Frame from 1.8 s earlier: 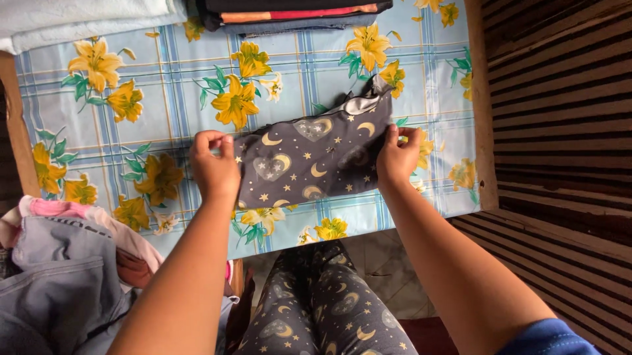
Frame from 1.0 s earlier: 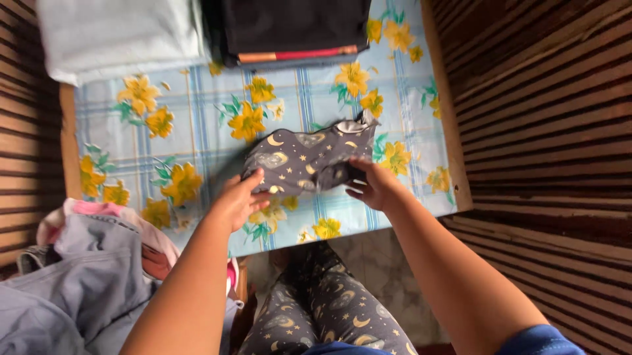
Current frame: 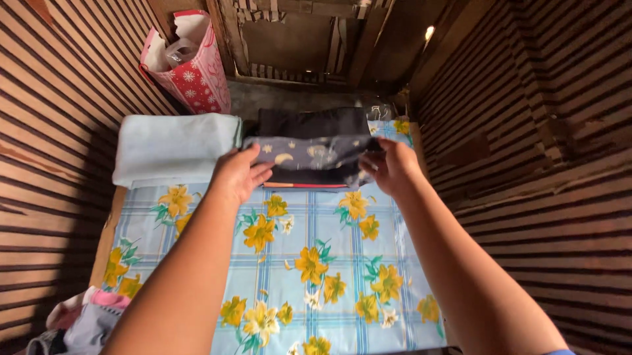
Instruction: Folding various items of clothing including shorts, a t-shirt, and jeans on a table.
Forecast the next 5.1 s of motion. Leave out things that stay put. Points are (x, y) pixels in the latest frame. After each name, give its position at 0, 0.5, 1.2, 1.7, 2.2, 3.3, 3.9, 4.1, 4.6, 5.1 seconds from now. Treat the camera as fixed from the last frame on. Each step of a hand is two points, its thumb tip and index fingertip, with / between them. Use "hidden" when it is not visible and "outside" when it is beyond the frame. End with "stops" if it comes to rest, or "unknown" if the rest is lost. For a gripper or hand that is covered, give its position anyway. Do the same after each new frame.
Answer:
gray moon-and-star print garment: (310, 154) (312, 138) (313, 133) (308, 130) stops
left hand: (257, 145)/(260, 148) (260, 155)/(259, 157) (281, 138)/(276, 118) (304, 120)/(298, 92) (300, 128)/(295, 99) outside/(113, 327) outside outside outside outside
right hand: (383, 139)/(371, 140) (353, 161)/(352, 162) (350, 135)/(360, 121) (319, 105)/(333, 82) (319, 110)/(333, 86) (227, 294)/(236, 253) outside outside outside outside

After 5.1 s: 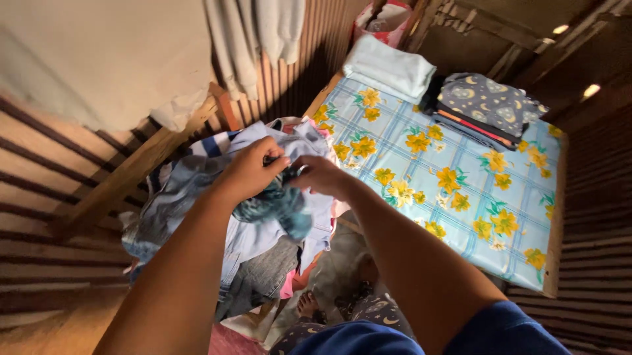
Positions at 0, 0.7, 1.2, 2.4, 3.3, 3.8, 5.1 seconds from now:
teal tie-dye top: (273, 201) (404, 183) (463, 194) (493, 169) (508, 153) (488, 168) (512, 158)
left hand: (287, 161)/(277, 153) (370, 171)/(358, 164) (420, 151)/(411, 155) (466, 154)/(457, 150) (481, 111)/(487, 96) (421, 206)/(432, 201) (421, 121)/(430, 127)
right hand: (286, 188)/(292, 175) (436, 148)/(440, 149) (485, 197)/(493, 188) (539, 184)/(536, 186) (554, 186)/(566, 177) (467, 244)/(467, 239) (586, 205)/(579, 196)

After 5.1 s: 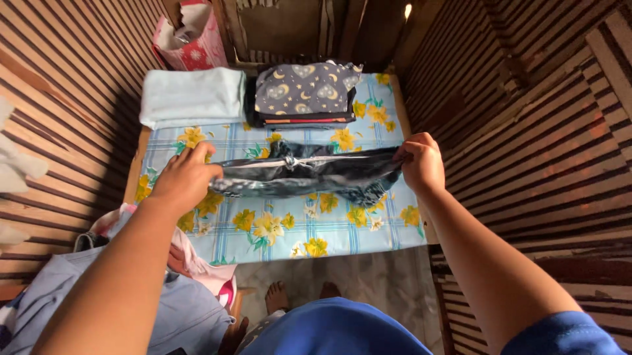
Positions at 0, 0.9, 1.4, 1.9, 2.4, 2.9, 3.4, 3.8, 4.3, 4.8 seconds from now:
teal tie-dye top: (308, 173) (295, 179) (298, 177) (297, 172) (304, 131) (297, 121) (296, 175) (295, 173) (293, 164) (295, 163)
left hand: (203, 177)/(219, 177) (194, 163)/(182, 156) (192, 166)/(176, 145) (193, 149)/(193, 140) (215, 101)/(210, 99) (215, 159)/(214, 152) (228, 244)/(228, 238) (247, 235)/(241, 228) (252, 228)/(250, 218) (256, 224)/(255, 221)
right hand: (409, 161)/(398, 157) (406, 168)/(399, 170) (397, 155)/(403, 156) (398, 152)/(398, 146) (403, 90)/(407, 87) (394, 155)/(397, 153) (378, 235)/(379, 231) (355, 223)/(354, 213) (339, 217)/(338, 207) (356, 218)/(360, 213)

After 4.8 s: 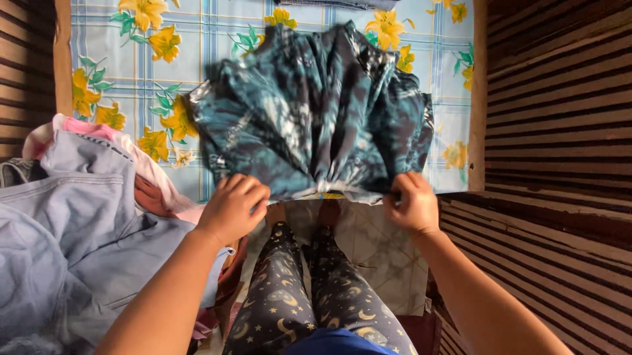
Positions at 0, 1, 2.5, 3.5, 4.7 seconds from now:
teal tie-dye top: (316, 113) (318, 127) (344, 123) (387, 140) (371, 138)
left hand: (263, 200)/(261, 197) (213, 141)/(204, 146) (228, 105)/(234, 107) (402, 132)/(405, 115) (323, 132)/(306, 124)
right hand: (391, 192)/(397, 188) (384, 139)/(415, 112) (299, 154)/(296, 140) (425, 193)/(432, 179) (419, 145)/(441, 140)

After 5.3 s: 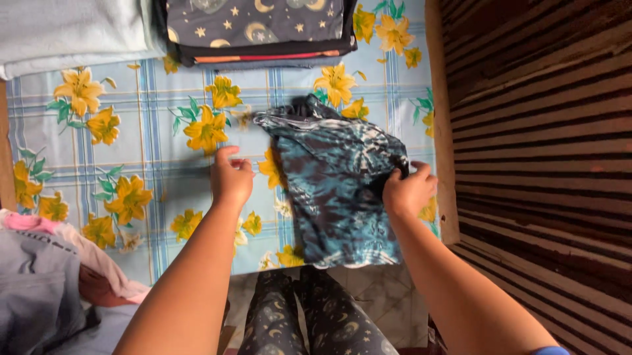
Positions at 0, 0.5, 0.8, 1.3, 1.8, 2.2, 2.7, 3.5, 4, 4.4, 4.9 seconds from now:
teal tie-dye top: (338, 187) (338, 182) (337, 175) (337, 173) (324, 170) (320, 168) (311, 167) (305, 181) (290, 176) (263, 118) (289, 180)
left hand: (247, 160)/(240, 152) (262, 123)/(259, 108) (284, 102)/(288, 90) (268, 88)/(261, 95) (227, 91)/(222, 94) (221, 79)/(217, 85) (272, 182)/(259, 166) (278, 196)/(266, 197) (219, 144)/(232, 147) (206, 167)/(213, 163) (217, 198)/(206, 199)
right hand: (397, 172)/(416, 165) (343, 138)/(347, 118) (358, 134)/(362, 124) (370, 120)/(374, 121) (370, 122)/(375, 126) (376, 104)/(380, 113) (355, 176)/(357, 150) (341, 176)/(360, 186) (353, 127)/(347, 131) (355, 152)/(355, 145) (356, 194)/(369, 186)

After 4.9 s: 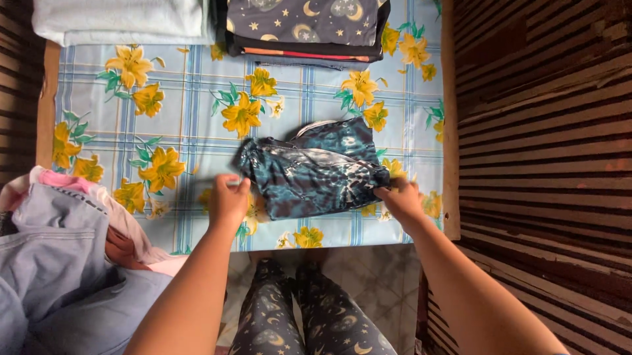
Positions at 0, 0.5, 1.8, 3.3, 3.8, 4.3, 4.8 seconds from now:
teal tie-dye top: (314, 173) (317, 166) (313, 152) (311, 176) (314, 172) (321, 174) (327, 173)
left hand: (248, 181)/(237, 181) (264, 155)/(265, 145) (247, 116)/(243, 111) (248, 142)/(244, 137) (269, 139)/(246, 129) (270, 172)/(264, 177) (308, 188)/(300, 172)
right hand: (376, 191)/(387, 186) (370, 168)/(375, 159) (381, 140)/(385, 143) (378, 174)/(371, 169) (386, 173)/(392, 174) (381, 196)/(396, 190) (353, 195)/(362, 179)

